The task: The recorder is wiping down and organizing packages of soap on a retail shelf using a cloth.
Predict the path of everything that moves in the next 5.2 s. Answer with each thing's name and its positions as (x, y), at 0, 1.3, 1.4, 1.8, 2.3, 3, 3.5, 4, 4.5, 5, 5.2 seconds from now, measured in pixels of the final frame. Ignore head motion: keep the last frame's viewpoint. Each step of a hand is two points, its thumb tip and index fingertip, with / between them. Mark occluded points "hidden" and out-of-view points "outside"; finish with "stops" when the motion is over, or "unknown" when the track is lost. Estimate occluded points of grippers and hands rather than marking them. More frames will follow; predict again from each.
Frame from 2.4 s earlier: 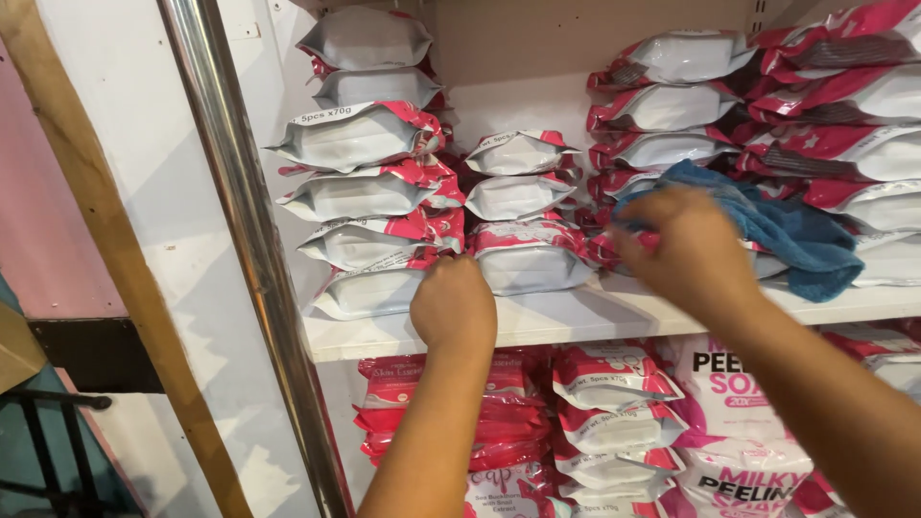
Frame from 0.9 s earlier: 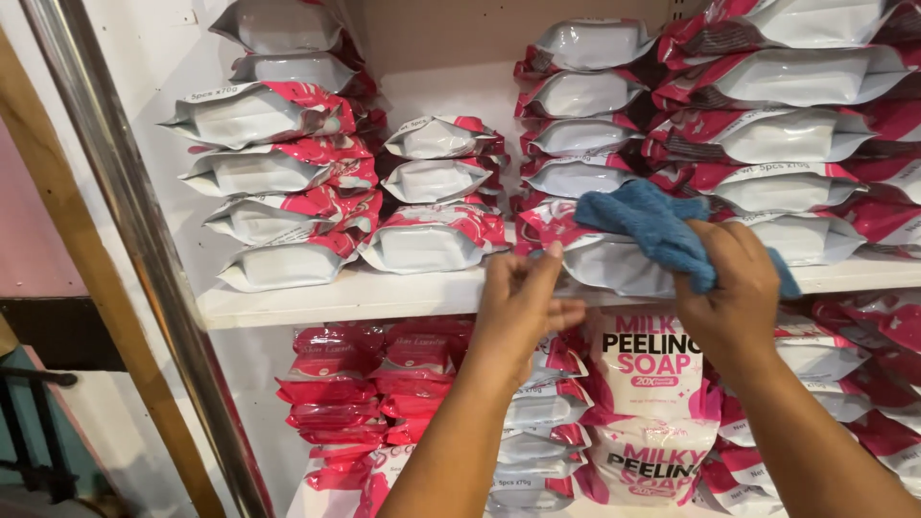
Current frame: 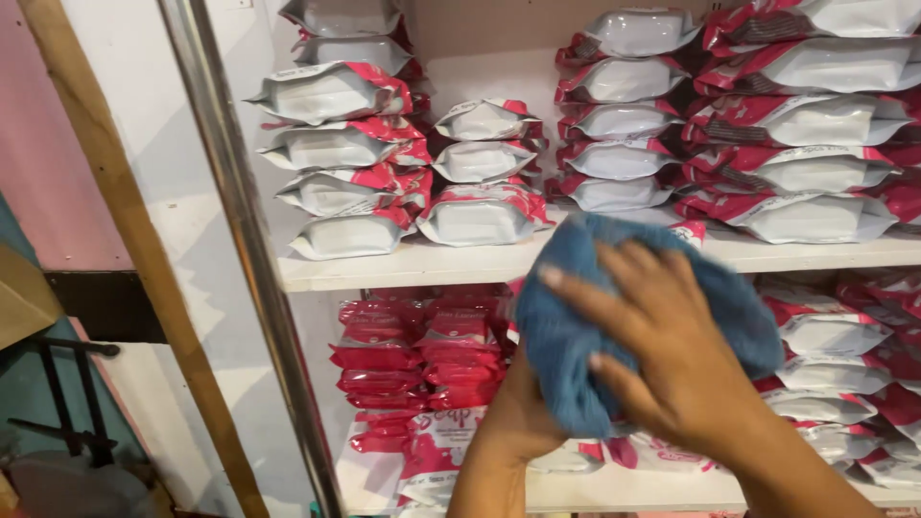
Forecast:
blue cloth: (633, 309) (453, 339) (422, 331) (317, 365) (367, 345) (339, 389) (438, 362) (496, 374) (423, 450) (536, 385) outside
pink and white soap pouch: (604, 295) (415, 411) (412, 412) (431, 393) (410, 398) (402, 340) (314, 353) (360, 362) (355, 343) (397, 345) (417, 354)
left hand: (615, 393)/(574, 295) (420, 473)/(419, 423) (424, 473)/(424, 418) (444, 443)/(420, 362) (434, 448)/(405, 366) (428, 419)/(401, 363) (349, 397)/(307, 348) (330, 393)/(316, 368) (320, 371)/(313, 348) (383, 381)/(353, 341) (381, 372)/(331, 334)
right hand: (596, 356)/(572, 280) (512, 333)/(520, 275) (493, 340)/(487, 273) (375, 368)/(343, 295) (429, 360)/(421, 289) (403, 398)/(404, 337) (474, 390)/(482, 357) (496, 367)/(511, 335) (471, 389)/(498, 342) (526, 362)/(506, 342) (513, 367)/(496, 349)

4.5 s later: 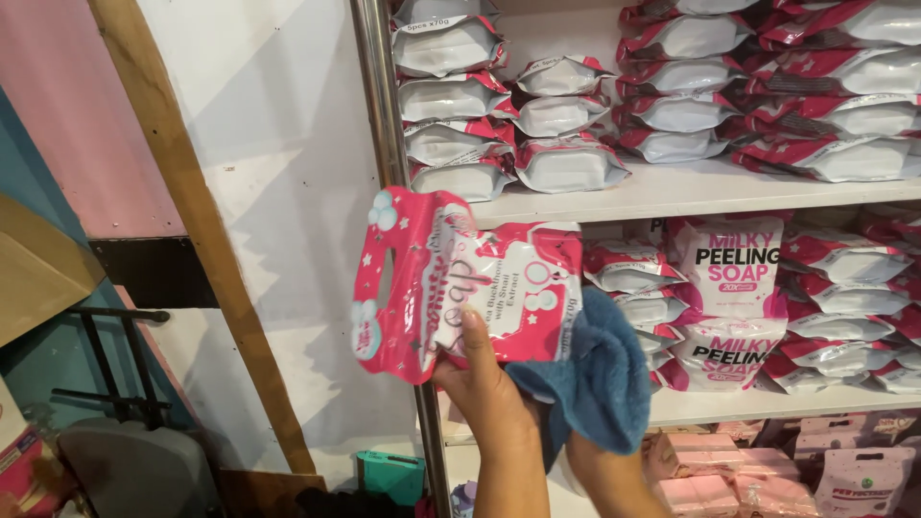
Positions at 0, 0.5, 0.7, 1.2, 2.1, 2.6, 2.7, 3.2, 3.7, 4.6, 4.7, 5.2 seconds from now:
blue cloth: (597, 371) (649, 324) (579, 452) (612, 384) (671, 262) (709, 274) (718, 264) (794, 116) (766, 183) stops
pink and white soap pouch: (482, 292) (524, 292) (542, 300) (591, 321) (590, 343) (595, 340) (599, 332) (626, 283) (651, 204) (662, 100) (652, 94) (588, 137)
left hand: (468, 315)/(431, 301) (528, 321)/(471, 293) (522, 314)/(445, 287) (544, 334)/(475, 283) (537, 335)/(483, 284) (562, 338)/(471, 288) (582, 339)/(481, 274) (609, 258)/(489, 198) (649, 183)/(521, 122) (642, 67)/(548, 25) (617, 88)/(562, 47) (584, 183)/(551, 116)
right hand: (608, 325)/(614, 287) (617, 310)/(588, 295) (592, 319)/(568, 305) (586, 335)/(565, 322) (632, 284)/(600, 284) (667, 275)/(652, 259) (672, 262)/(660, 249) (767, 95)/(771, 83) (740, 107)/(711, 84) (707, 69)/(728, 40) (691, 57)/(701, 58) (614, 94)/(608, 108)

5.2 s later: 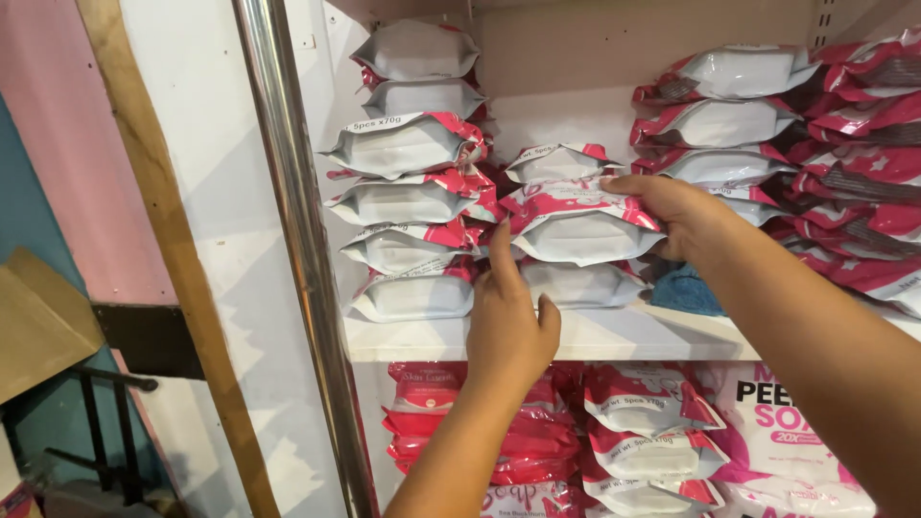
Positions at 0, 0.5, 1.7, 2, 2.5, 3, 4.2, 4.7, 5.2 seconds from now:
pink and white soap pouch: (578, 226) (578, 232) (585, 230) (559, 238) stops
pink and white soap pouch: (734, 73) (734, 73) (734, 73) (734, 73) (719, 78) (708, 90) (705, 92) (703, 91) (713, 61)
left hand: (547, 299)/(497, 222) (519, 278)/(517, 218) (606, 278)/(637, 218) (703, 203)/(735, 138) (733, 102)/(666, 58) (696, 114)/(665, 95) (695, 93)/(676, 106) (663, 112)/(663, 121) (700, 39)/(714, 47)
right hand: (603, 181)/(601, 195) (587, 198)/(655, 191) (742, 218)/(756, 181) (779, 159)/(792, 84) (771, 104)/(778, 39) (720, 115)/(748, 50) (734, 88)/(746, 63) (759, 73)/(758, 47) (844, 59)/(841, 29)

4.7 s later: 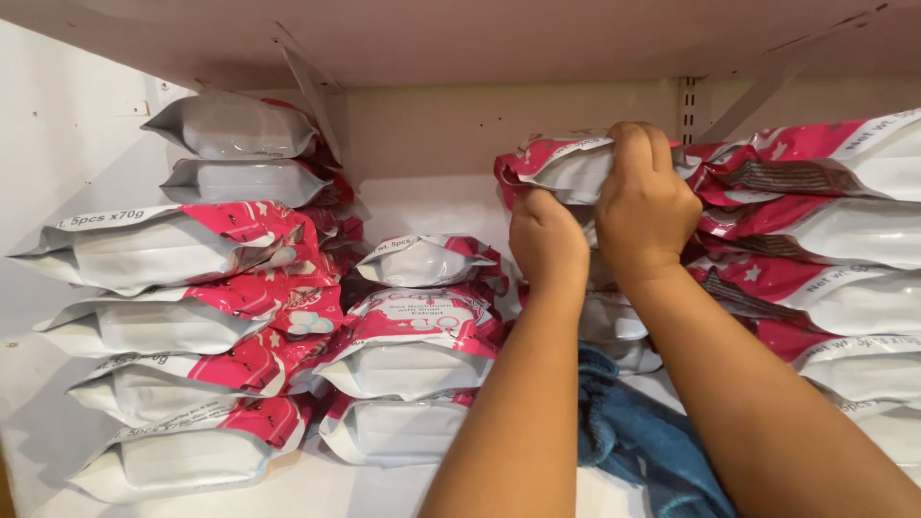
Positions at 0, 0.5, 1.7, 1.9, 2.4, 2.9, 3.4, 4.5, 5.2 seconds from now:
blue cloth: (648, 439) (648, 439) outside outside outside outside outside outside outside
pink and white soap pouch: (583, 168) (562, 141) outside (372, 479) outside outside outside outside outside
left hand: (538, 189)/(545, 197) (524, 118)/(556, 127) outside/(311, 418) outside/(356, 468) outside outside outside outside outside
right hand: (626, 156)/(621, 129) (682, 153)/(669, 120) (776, 499)/(720, 417) outside outside outside outside outside outside

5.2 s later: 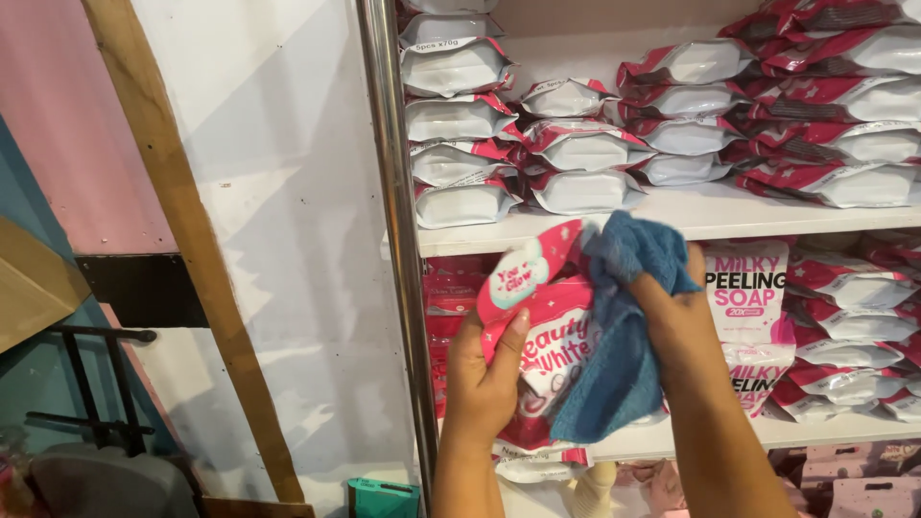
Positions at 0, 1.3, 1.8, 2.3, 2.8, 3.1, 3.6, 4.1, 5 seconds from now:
blue cloth: (626, 317) (580, 335) (600, 304) (590, 367) (615, 316) (595, 382) (527, 283) (619, 332) (619, 336)
pink and white soap pouch: (561, 338) (520, 257) (500, 264) (492, 254) (487, 262) (463, 270) (464, 264) (501, 282) (550, 298)
left hand: (524, 318)/(520, 284) (533, 324)/(500, 296) (510, 314)/(476, 312) (489, 297)/(446, 309) (505, 309)/(460, 331) (477, 309)/(438, 306) (514, 328)/(468, 304) (478, 312)/(456, 284) (483, 292)/(464, 264)
right hand: (623, 267)/(635, 236) (598, 345)/(616, 310) (601, 330)/(630, 303) (583, 374)/(617, 328) (612, 280)/(634, 243) (581, 347)/(568, 306) (546, 305)/(541, 246) (599, 241)/(583, 222) (560, 244)/(543, 241)

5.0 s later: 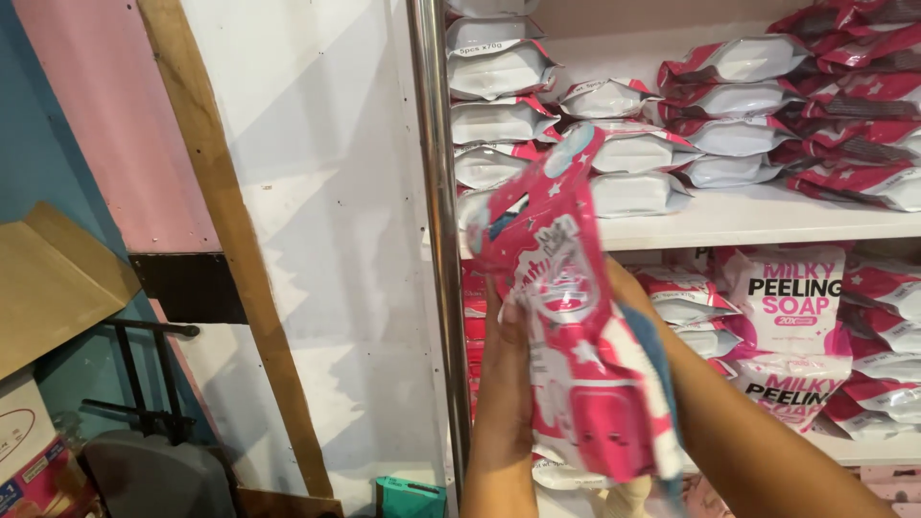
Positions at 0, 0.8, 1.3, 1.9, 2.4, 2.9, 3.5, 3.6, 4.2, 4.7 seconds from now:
blue cloth: (651, 353) (704, 318) (739, 295) (830, 164) (704, 195) stops
pink and white soap pouch: (576, 309) (600, 306) (595, 253) (707, 108) (740, 109) (738, 80) (615, 62) (598, 78) (588, 99) (576, 95)
left hand: (505, 302)/(486, 272) (550, 302)/(502, 255) (603, 264)/(501, 207) (718, 103)/(627, 61) (756, 68)/(668, 60) (756, 18)/(647, 30) (613, 93)/(586, 46) (601, 110)/(589, 75) (603, 134)/(568, 118) (601, 133)/(576, 133)
right hand: (588, 253)/(570, 249) (637, 302)/(609, 277) (756, 266)/(714, 253) (826, 158)/(824, 125) (816, 96)/(839, 23) (759, 96)/(782, 7) (645, 17)/(653, 19) (626, 30)/(624, 37) (602, 50)/(619, 70) (579, 106)/(597, 69)

